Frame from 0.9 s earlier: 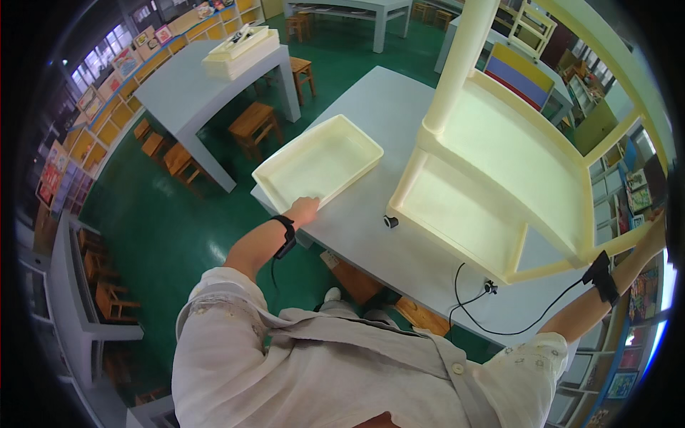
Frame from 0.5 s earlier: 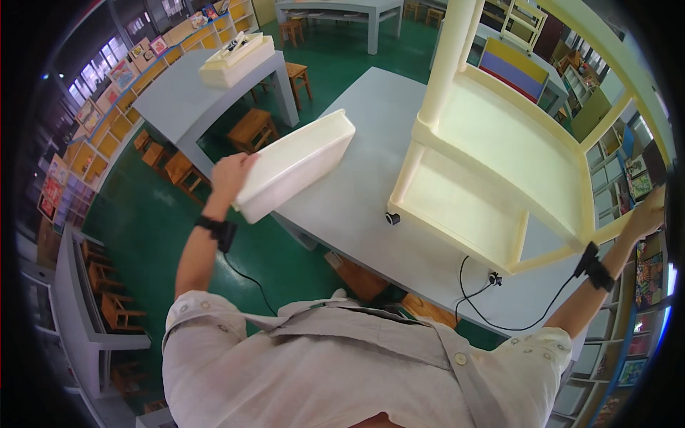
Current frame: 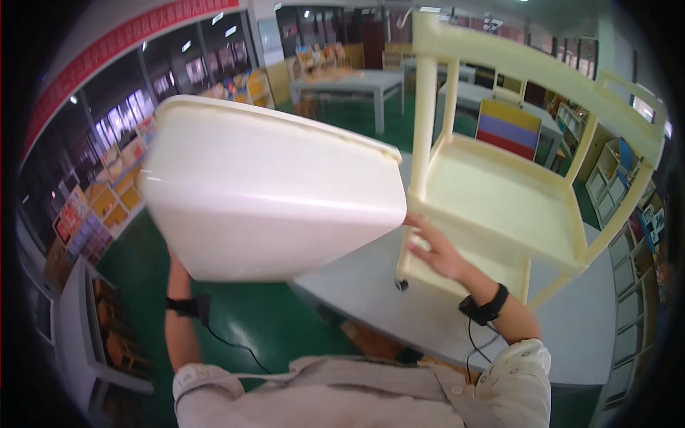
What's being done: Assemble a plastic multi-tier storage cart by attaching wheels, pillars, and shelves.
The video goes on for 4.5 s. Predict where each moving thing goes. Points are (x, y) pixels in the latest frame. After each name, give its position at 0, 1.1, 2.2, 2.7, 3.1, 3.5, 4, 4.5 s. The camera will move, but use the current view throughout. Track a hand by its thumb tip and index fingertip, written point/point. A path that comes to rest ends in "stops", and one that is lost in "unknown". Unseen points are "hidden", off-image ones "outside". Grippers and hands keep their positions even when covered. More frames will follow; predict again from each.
cream plastic drawer bin: (273, 190) (516, 232) (547, 144) (560, 151) (557, 153) (550, 148) (546, 140) (539, 121)
left hand: (170, 223)/(177, 220) (396, 116)/(413, 116) (431, 128)/(438, 139) (428, 126)/(433, 127) (416, 122)/(417, 126) (411, 124)/(412, 125) (413, 117)/(420, 131) (409, 114)/(427, 133)
right hand: (409, 241)/(405, 211) (587, 312)/(604, 323) (589, 148)/(610, 154) (583, 146)/(603, 149) (570, 138)/(592, 138) (574, 129)/(591, 120) (554, 125)/(571, 126) (540, 103)/(551, 63)

